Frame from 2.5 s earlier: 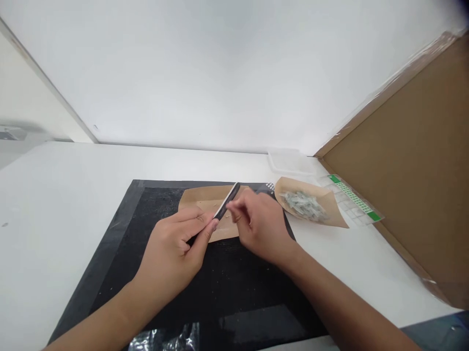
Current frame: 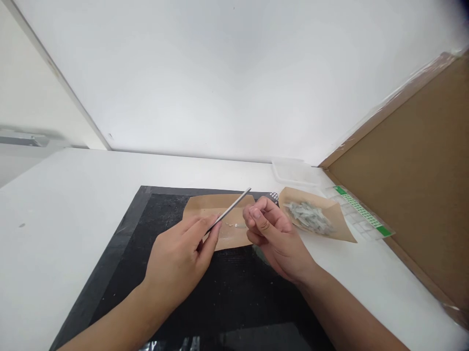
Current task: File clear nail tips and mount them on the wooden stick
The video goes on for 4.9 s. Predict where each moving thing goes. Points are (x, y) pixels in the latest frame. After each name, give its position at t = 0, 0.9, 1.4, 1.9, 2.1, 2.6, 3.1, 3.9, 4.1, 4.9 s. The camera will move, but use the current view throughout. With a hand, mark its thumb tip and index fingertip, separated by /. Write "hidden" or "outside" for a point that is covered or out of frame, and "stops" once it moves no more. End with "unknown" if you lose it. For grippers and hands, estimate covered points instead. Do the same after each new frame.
black nail file: (224, 214) (215, 202) (204, 200) (208, 202) (211, 207) (222, 212) (226, 217) (223, 223) (220, 224) (216, 223)
clear nail tip: (251, 209) (242, 220) (234, 233) (233, 232) (233, 235) (234, 228) (235, 221) (236, 217) (231, 218) (227, 217)
left hand: (217, 227)/(222, 220) (211, 228)/(221, 223) (223, 237)/(232, 232) (220, 237)/(229, 236) (219, 236)/(231, 237) (213, 225)/(214, 197) (220, 224)/(225, 219) (222, 227)/(224, 239) (218, 227)/(221, 242) (218, 226)/(213, 250)
right hand: (255, 208)/(259, 220) (245, 216)/(251, 227) (236, 238)/(240, 239) (239, 247)/(242, 237) (235, 245)/(234, 240) (238, 227)/(236, 229) (237, 224)/(238, 224) (241, 221)/(239, 228) (235, 223)/(236, 234) (234, 217)/(236, 230)

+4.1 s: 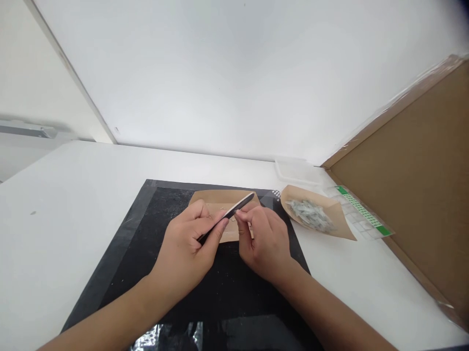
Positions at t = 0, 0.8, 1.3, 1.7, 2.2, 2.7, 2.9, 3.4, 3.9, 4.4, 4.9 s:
clear nail tip: (237, 212) (233, 211) (233, 212) (231, 214) (237, 207) (250, 203) (248, 205) (248, 206) (245, 209) (233, 217) (230, 220)
left hand: (225, 220)/(227, 234) (224, 219)/(219, 241) (223, 218)/(212, 245) (224, 219)/(215, 246) (224, 219)/(218, 244) (225, 221)/(236, 215) (230, 224)/(237, 210) (223, 215)/(224, 217) (227, 226)/(231, 236) (227, 224)/(217, 248) (226, 226)/(218, 249)
right hand: (241, 217)/(241, 227) (240, 211)/(241, 223) (239, 210)/(241, 221) (240, 210)/(242, 223) (241, 210)/(243, 222) (252, 208)/(253, 212) (250, 210)/(251, 215) (249, 211)/(252, 215) (251, 211)/(249, 217) (242, 214)/(244, 229) (239, 216)/(243, 229)

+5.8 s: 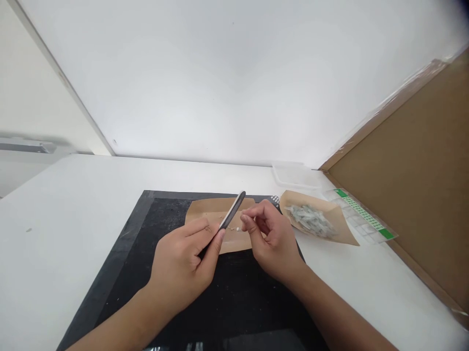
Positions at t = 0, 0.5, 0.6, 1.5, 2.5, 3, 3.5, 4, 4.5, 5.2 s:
clear nail tip: (242, 214) (251, 204) (251, 204) (243, 226) hidden hidden hidden hidden hidden hidden
left hand: (219, 233)/(220, 246) (217, 228)/(222, 232) (216, 228)/(220, 233) (217, 228)/(219, 236) (217, 228)/(222, 231) (217, 229)/(220, 233) (219, 229)/(222, 232) (218, 229)/(223, 231) (219, 228)/(224, 231) (218, 230)/(220, 237)
right hand: (244, 215)/(246, 221) (253, 209)/(250, 199) (254, 208)/(250, 204) (243, 228)/(246, 220) (269, 202)/(256, 196) (275, 228)/(282, 213) (255, 215)/(252, 214) (250, 219)/(250, 205) (244, 227)/(247, 209) (245, 225)/(246, 214)

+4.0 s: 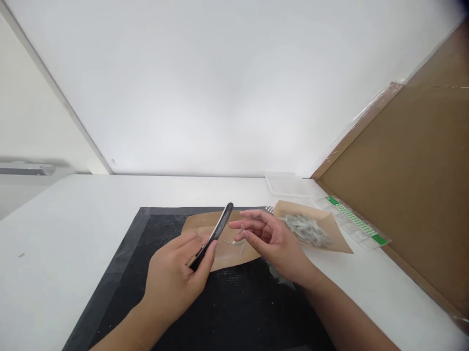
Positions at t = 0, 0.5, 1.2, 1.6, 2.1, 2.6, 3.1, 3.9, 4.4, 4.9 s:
black nail file: (214, 236) (214, 237) (214, 238) (215, 237) (216, 239) (223, 248) (224, 248) (219, 244) (217, 242) (216, 240)
clear nail tip: hidden hidden hidden hidden (238, 239) (239, 235) (237, 236) (230, 228) (228, 229) (225, 231)
left hand: (212, 244)/(217, 246) (213, 243)/(218, 245) (212, 245)/(214, 252) (213, 244)/(218, 250) (214, 247)/(218, 252) (222, 256)/(238, 246) (223, 255)/(236, 249) (216, 250)/(218, 264) (214, 247)/(220, 255) (213, 247)/(221, 253)
right hand: (243, 232)/(242, 217) (238, 240)/(240, 222) (238, 238)/(240, 227) (233, 257)/(246, 239) (241, 236)/(238, 236) (243, 238)/(237, 238) (242, 241)/(239, 244) (234, 233)/(237, 248) (231, 234)/(233, 247) (229, 233)/(234, 247)

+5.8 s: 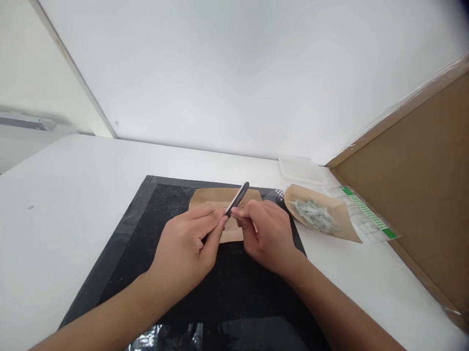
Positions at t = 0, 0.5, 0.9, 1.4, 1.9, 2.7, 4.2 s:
black nail file: (227, 214) (230, 215) (230, 216) (228, 221) (231, 223) (226, 224) (229, 217)
clear nail tip: (232, 212) (241, 207) (242, 206) (238, 214) (239, 217) (233, 219) (240, 211)
left hand: (225, 220)/(232, 231) (227, 222)/(240, 218) (227, 225)/(237, 223) (226, 225)/(224, 244) (229, 227)/(231, 245) (227, 226)/(219, 251) (227, 224)/(236, 231)
right hand: (237, 210)/(242, 226) (244, 209)/(244, 211) (245, 209)/(246, 216) (243, 213)/(244, 226) (247, 215)/(249, 229) (241, 215)/(246, 230) (244, 215)/(245, 214)

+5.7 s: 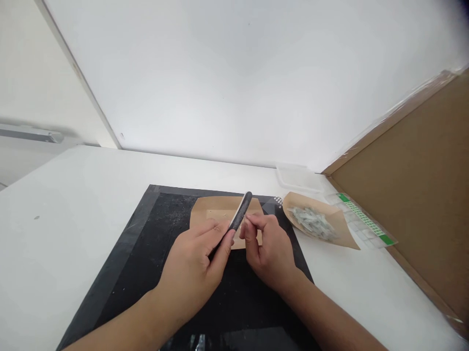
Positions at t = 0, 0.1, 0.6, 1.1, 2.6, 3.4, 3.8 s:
clear nail tip: (245, 217) (242, 219) (248, 213) (247, 213) (238, 219) (241, 216) (232, 224)
left hand: (232, 234)/(240, 238) (231, 233)/(238, 239) (233, 234)/(239, 242) (233, 235)/(240, 245) (230, 230)/(226, 253) (230, 229)/(228, 252) (225, 229)/(227, 248)
right hand: (246, 222)/(243, 224) (243, 225)/(241, 221) (252, 217)/(248, 214) (253, 217)/(248, 213) (247, 221)/(248, 234) (245, 217)/(248, 232) (241, 221)/(243, 235)

